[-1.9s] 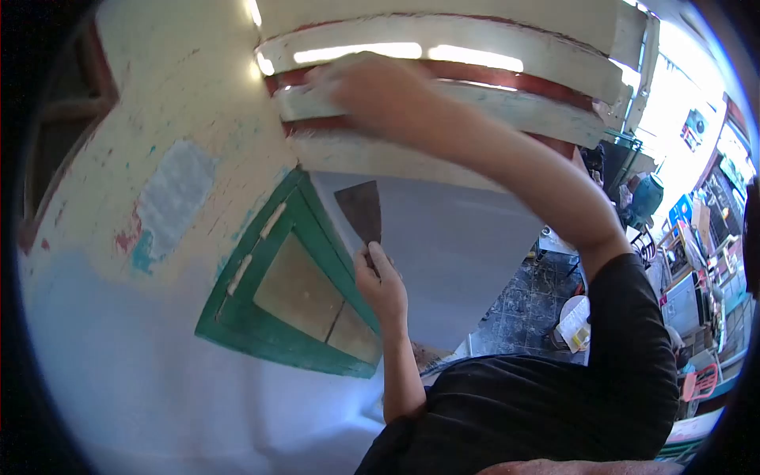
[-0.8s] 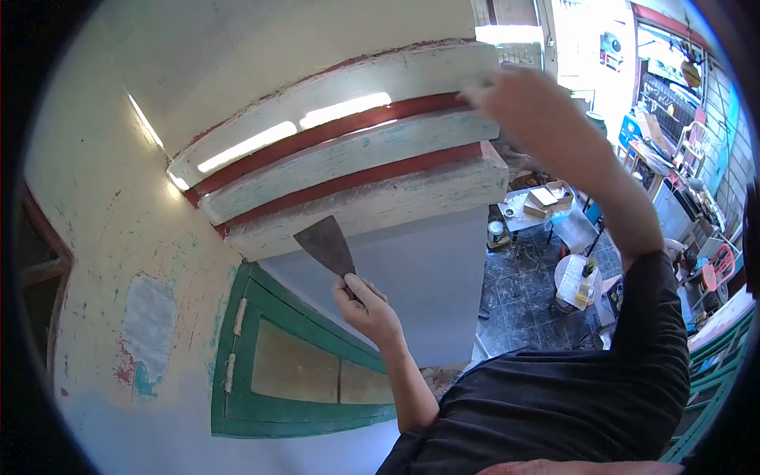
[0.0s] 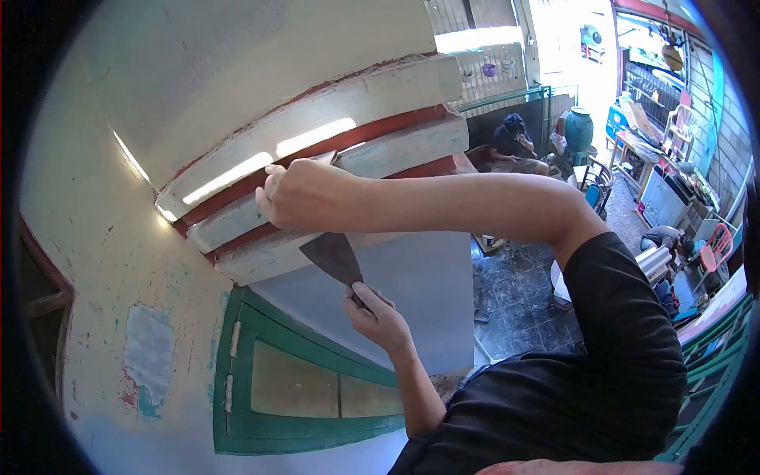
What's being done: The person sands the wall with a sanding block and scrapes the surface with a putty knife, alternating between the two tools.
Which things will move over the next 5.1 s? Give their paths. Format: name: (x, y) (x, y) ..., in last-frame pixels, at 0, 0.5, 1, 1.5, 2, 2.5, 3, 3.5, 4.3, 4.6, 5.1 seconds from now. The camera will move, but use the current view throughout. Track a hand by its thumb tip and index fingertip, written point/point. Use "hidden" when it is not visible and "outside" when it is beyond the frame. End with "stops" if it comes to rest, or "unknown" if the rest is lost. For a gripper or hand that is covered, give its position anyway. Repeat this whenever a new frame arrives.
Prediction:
metal putty knife: (340, 261) (340, 266) (342, 267) (337, 265) (329, 272) (317, 287) (284, 323) (296, 303) (322, 283) stops
gray sanding block (folded sandpaper): (321, 160) (479, 128) (346, 151) (349, 170) (386, 140) (435, 133) hidden hidden (353, 212) (453, 179) (470, 146)
left hand: (355, 285)/(365, 284) (353, 289)/(365, 289) (357, 293)/(365, 289) (352, 292)/(362, 290) (344, 299)/(355, 297) (334, 311)/(344, 308) (305, 337)/(318, 334) (313, 324)/(326, 319) (342, 307)/(350, 303) stops
right hand: (283, 202)/(273, 191) (497, 139)/(495, 123) (370, 159)/(360, 148) (382, 177)/(346, 164) (416, 156)/(390, 138) (434, 135)/(420, 126) (235, 274)/(236, 268) (348, 235)/(356, 233) (378, 216)/(365, 212) (479, 180)/(464, 174) (484, 167)/(463, 156)

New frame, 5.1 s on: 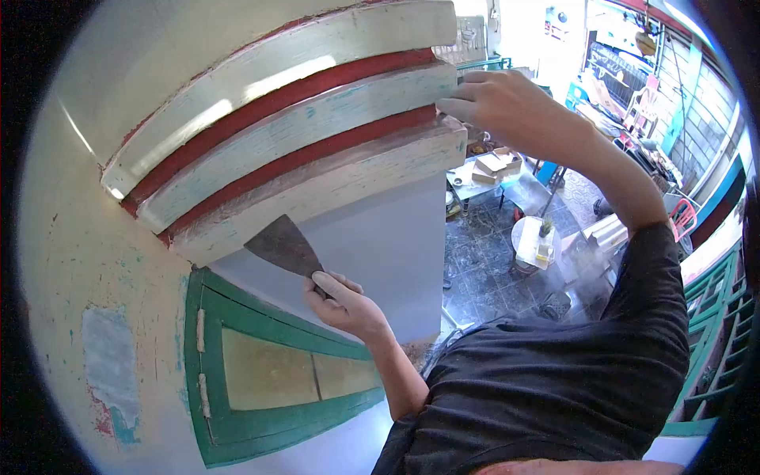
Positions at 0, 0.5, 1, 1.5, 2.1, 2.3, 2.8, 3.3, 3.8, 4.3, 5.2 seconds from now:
metal putty knife: (293, 251) (323, 221) (323, 226) (351, 242) (299, 277) (298, 275) (296, 286) (289, 293) (283, 309) (285, 295) (308, 292)
gray sanding block (folded sandpaper): (458, 95) (485, 128) (513, 138) (428, 252) (398, 262) (400, 271) (387, 270) (379, 292) (376, 302) (402, 156) (411, 139)
left hand: (312, 275)/(323, 270) (340, 247)/(353, 248) (340, 254)/(352, 253) (390, 253)/(392, 269) (354, 274)/(351, 298) (351, 271)/(346, 297) (360, 273)/(350, 293) (347, 284)/(338, 299) (346, 301)/(326, 317) (343, 294)/(335, 303) (357, 290)/(347, 308)
right hand: (472, 117)/(450, 105) (499, 130)/(482, 121) (514, 127)/(502, 121) (431, 240)/(424, 213) (407, 238)/(401, 229) (403, 242)/(394, 235) (383, 270)/(369, 235) (384, 298)/(365, 279) (376, 308)/(364, 303) (422, 183)/(416, 157) (425, 147)/(407, 133)

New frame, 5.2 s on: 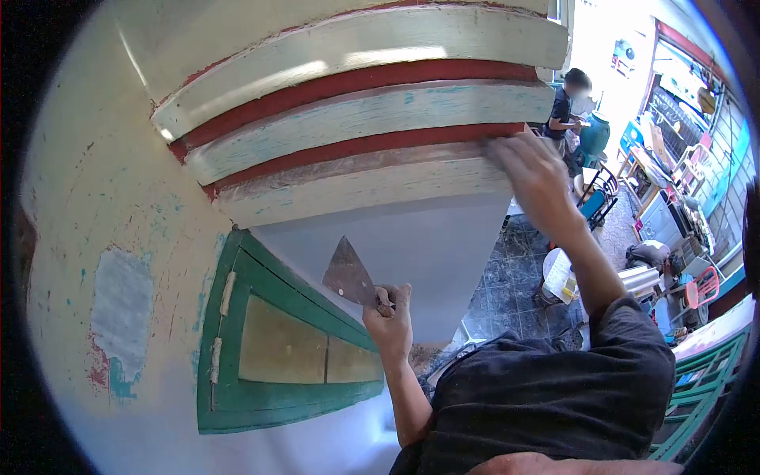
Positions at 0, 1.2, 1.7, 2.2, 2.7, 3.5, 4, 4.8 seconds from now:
metal putty knife: (354, 279) (357, 255) (344, 241) (340, 246) (319, 254) (297, 273) (311, 265) (298, 282)
gray sanding block (folded sandpaper): (496, 151) (493, 149) (458, 154) (515, 148) (500, 147) (478, 149) (407, 158) (423, 156)
left hand: (405, 288)/(390, 304) (362, 279)/(383, 284) (344, 265)/(377, 270) (338, 267)/(369, 272) (324, 275)/(349, 284) (300, 296)/(331, 297) (311, 291)/(343, 290) (300, 302)/(329, 303)
right hand: (508, 163)/(495, 144) (506, 168)/(495, 151) (479, 167)/(463, 157) (529, 162)/(515, 145) (513, 158)/(505, 148) (487, 166)/(483, 150) (420, 174)/(413, 157) (427, 173)/(420, 158)

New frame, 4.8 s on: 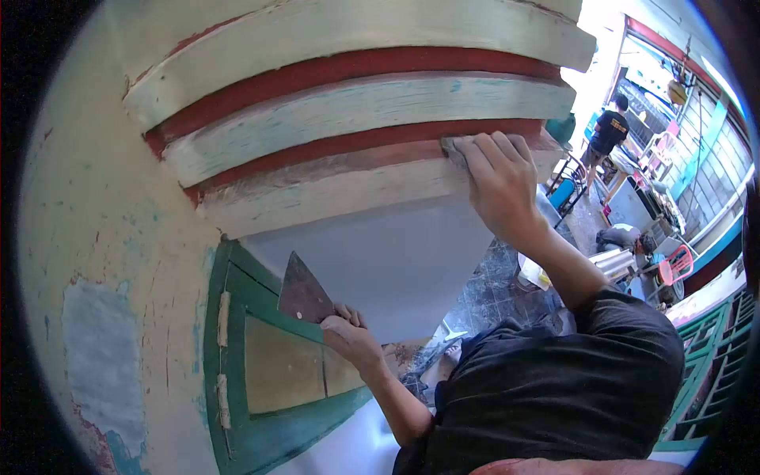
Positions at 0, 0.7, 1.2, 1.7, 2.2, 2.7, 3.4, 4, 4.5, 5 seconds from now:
metal putty knife: (306, 297) (313, 314) (312, 327) (321, 327) (319, 342) (316, 355) (327, 341) (351, 323) (342, 342) (336, 337)
gray sanding block (folded sandpaper): (456, 150) (361, 158) (408, 152) (350, 166) (264, 176) (249, 185) (253, 183) (233, 187) (228, 194) (247, 197)
left hand: (315, 320)/(343, 317) (323, 342)/(349, 336) (326, 344)/(352, 352) (335, 347)/(359, 347) (335, 358)/(360, 366) (330, 372)/(359, 378) (342, 362)/(364, 360) (364, 343)/(390, 346) (355, 364)/(382, 361) (351, 363)/(378, 356)
right hand: (460, 168)/(454, 151) (338, 190)/(339, 178) (423, 170)/(413, 156) (366, 181)/(363, 174) (255, 213)/(255, 201) (236, 218)/(235, 211) (214, 223)/(218, 216) (220, 225)/(212, 216) (227, 226)/(222, 217) (261, 218)/(253, 210)

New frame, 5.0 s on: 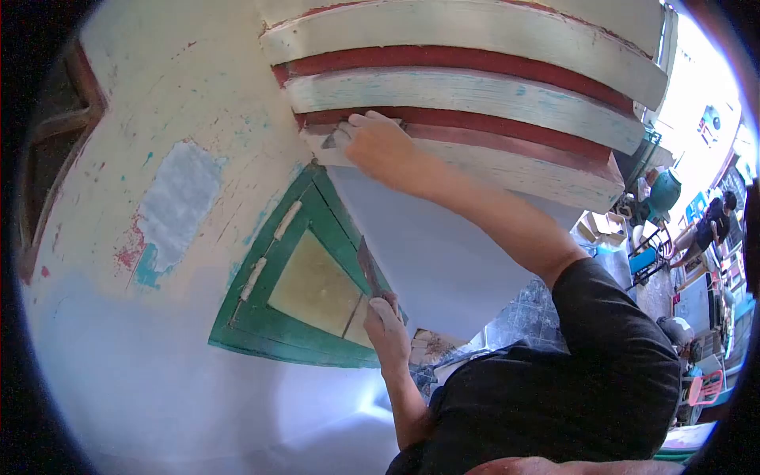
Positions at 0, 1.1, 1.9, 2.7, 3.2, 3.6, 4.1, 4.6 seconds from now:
metal putty knife: (369, 271) (365, 271) (363, 272) (396, 241) (416, 237) (432, 229) (430, 233) (440, 238)
gray sanding block (folded sandpaper): (342, 134) (330, 136) (343, 134) (470, 138) (526, 154) (572, 161) (604, 169) (574, 163)
left hand: (369, 297)/(395, 304) (379, 299)/(385, 299) (376, 300)/(386, 302) (402, 270)/(412, 285) (419, 269)/(428, 282) (431, 260)/(437, 282) (428, 262)/(435, 284) (435, 267)/(439, 288)
right hand: (348, 154)/(344, 146) (333, 152)/(329, 146) (353, 152)/(349, 144) (481, 159)/(469, 140) (541, 176)/(526, 151) (579, 186)/(574, 165) (616, 189)/(609, 170) (585, 182)/(579, 160)

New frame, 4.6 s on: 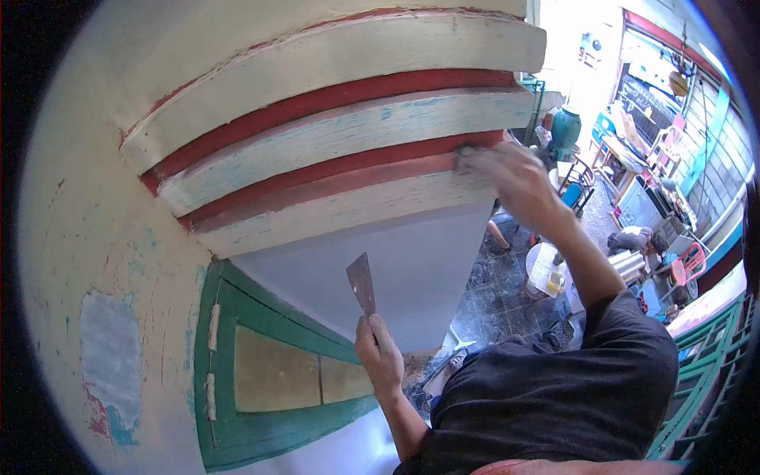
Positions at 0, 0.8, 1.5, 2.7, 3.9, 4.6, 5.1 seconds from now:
metal putty knife: (362, 286) (316, 339) (309, 351) (338, 302) (369, 291) (428, 262) (441, 259)
gray sanding block (folded sandpaper): (468, 160) (261, 209) (250, 210) (382, 177) (536, 135) (520, 144) (516, 139)
left hand: (370, 316)/(383, 333) (338, 366)/(357, 373) (331, 375)/(352, 380) (350, 332)/(369, 348) (377, 321)/(393, 339) (435, 295)/(447, 314) (448, 289)/(462, 308)
right hand: (486, 174)/(472, 156) (274, 230)/(265, 222) (250, 234)/(241, 224) (405, 192)/(390, 183) (555, 157)/(542, 143) (524, 152)/(515, 148) (521, 160)/(513, 146)

